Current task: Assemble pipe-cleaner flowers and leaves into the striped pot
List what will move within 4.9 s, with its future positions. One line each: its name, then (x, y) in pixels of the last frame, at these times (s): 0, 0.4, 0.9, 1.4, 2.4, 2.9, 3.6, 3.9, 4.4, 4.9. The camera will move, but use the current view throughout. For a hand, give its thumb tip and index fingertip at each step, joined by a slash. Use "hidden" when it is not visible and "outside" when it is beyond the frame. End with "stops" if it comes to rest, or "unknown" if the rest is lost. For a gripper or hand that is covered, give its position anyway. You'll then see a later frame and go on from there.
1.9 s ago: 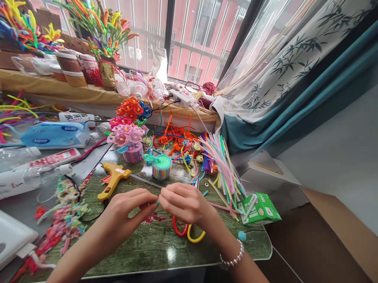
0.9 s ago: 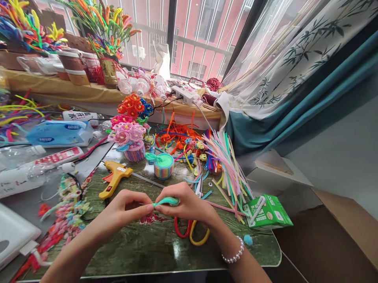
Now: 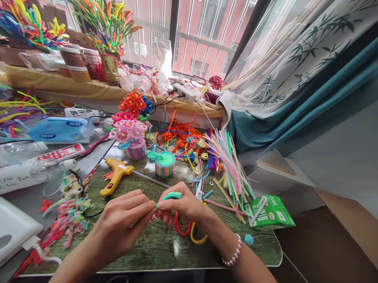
mint green pipe-cleaner leaf: (170, 197) (169, 193) (168, 194) (170, 196) (174, 194) (169, 189) (167, 189) stops
left hand: (153, 207)/(156, 214) (154, 212)/(155, 218) (154, 208)/(156, 211) (156, 210)/(156, 208) (162, 205)/(163, 216) (166, 207)/(168, 215) (166, 210)/(166, 213) (166, 209)/(164, 217) (166, 207)/(164, 203) (164, 206)/(160, 208)
right hand: (154, 206)/(158, 213) (160, 193)/(164, 208) (159, 204)/(161, 209) (158, 208)/(159, 211) (160, 208)/(167, 211) (161, 200)/(168, 212) (162, 196)/(162, 199) (161, 194)/(160, 196) (164, 190)/(163, 194) (171, 178)/(169, 192)

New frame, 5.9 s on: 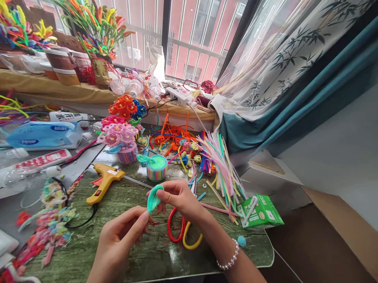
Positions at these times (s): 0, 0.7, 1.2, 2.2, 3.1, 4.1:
mint green pipe-cleaner leaf: (154, 198) (158, 202) (157, 200) (154, 197) (153, 198) (149, 209)
left hand: (154, 214)/(152, 222) (157, 216)/(154, 224) (155, 216)/(152, 224) (150, 215)/(149, 223) (153, 218)/(152, 225) (145, 206)/(146, 201)
right hand: (156, 193)/(151, 200) (156, 191)/(161, 195) (154, 190)/(161, 192) (161, 188)/(148, 191) (156, 199)/(148, 203) (143, 213)/(151, 209)

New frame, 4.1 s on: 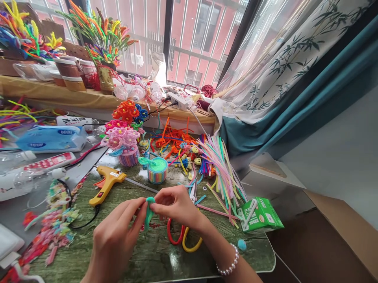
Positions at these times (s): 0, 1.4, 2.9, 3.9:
mint green pipe-cleaner leaf: (149, 210) (145, 215) (169, 155) (170, 167)
left hand: (146, 207)/(146, 202) (148, 210)/(144, 210) (163, 161)/(161, 173) (164, 174)/(164, 179)
right hand: (144, 213)/(152, 210) (142, 210)/(146, 212) (163, 156)/(168, 169) (165, 166)/(165, 180)

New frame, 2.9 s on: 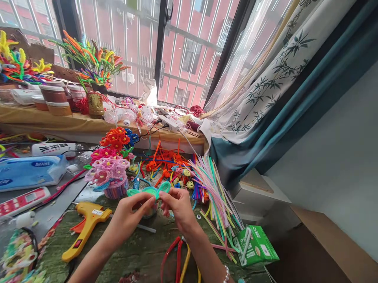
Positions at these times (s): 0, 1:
mint green pipe-cleaner leaf: (164, 188) (165, 202)
left hand: (159, 198)/(156, 209) (159, 212)/(159, 217)
right hand: (158, 192)/(163, 203) (160, 203)/(159, 217)

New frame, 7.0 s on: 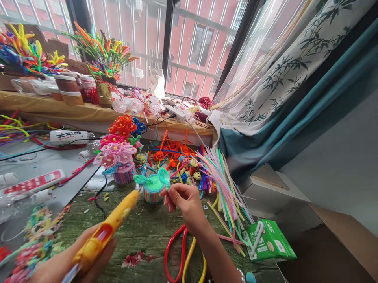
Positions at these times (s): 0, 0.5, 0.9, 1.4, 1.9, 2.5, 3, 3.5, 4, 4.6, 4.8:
mint green pipe-cleaner leaf: (164, 178) (166, 177) (148, 194) (144, 201) (141, 202) (145, 205) (149, 205) (151, 205) (168, 191) (166, 189) (137, 213)
yellow hot glue gun: hidden (118, 221) (127, 229) stops
right hand: (167, 187)/(160, 199) (162, 191)/(161, 201) (154, 205)/(157, 215) (152, 213)/(153, 222) (154, 212)/(149, 216) (153, 217)/(151, 216) (154, 219)/(152, 214) (152, 222)/(157, 219) (149, 213)/(156, 204) (153, 203)/(157, 205) (144, 224)/(150, 223)

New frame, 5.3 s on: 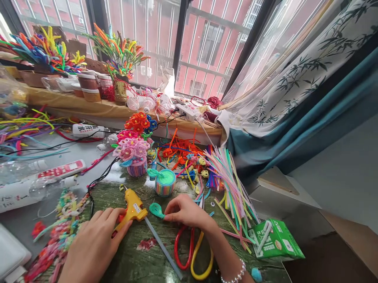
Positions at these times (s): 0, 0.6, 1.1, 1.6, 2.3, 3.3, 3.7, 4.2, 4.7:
mint green pipe-cleaner leaf: (156, 211) (150, 214) (150, 214) (150, 214) (150, 214) (150, 214) (158, 216) (158, 204) (169, 171)
mint green pipe-cleaner leaf: (153, 173) (153, 173) (153, 170) (148, 165) (125, 187) (160, 170) (164, 169) (169, 165) (177, 162)
yellow hot glue gun: (131, 211) (129, 211) (124, 217) (122, 218) (127, 219) stops
left hand: (131, 220)/(126, 218) (123, 229)/(120, 220) (113, 233)/(112, 220) (122, 228)/(118, 217) (129, 186)/(119, 221) (145, 215)/(145, 209) (151, 214)/(152, 218) (155, 206)/(151, 213) (165, 172)/(157, 188)
right hand: (161, 222)/(164, 223) (169, 196)/(168, 200) (161, 176)/(160, 177) (155, 176)/(158, 177) (126, 213)/(136, 210) (158, 177)/(159, 188) (163, 178)/(163, 189) (165, 176)/(170, 184) (173, 182)/(181, 186)

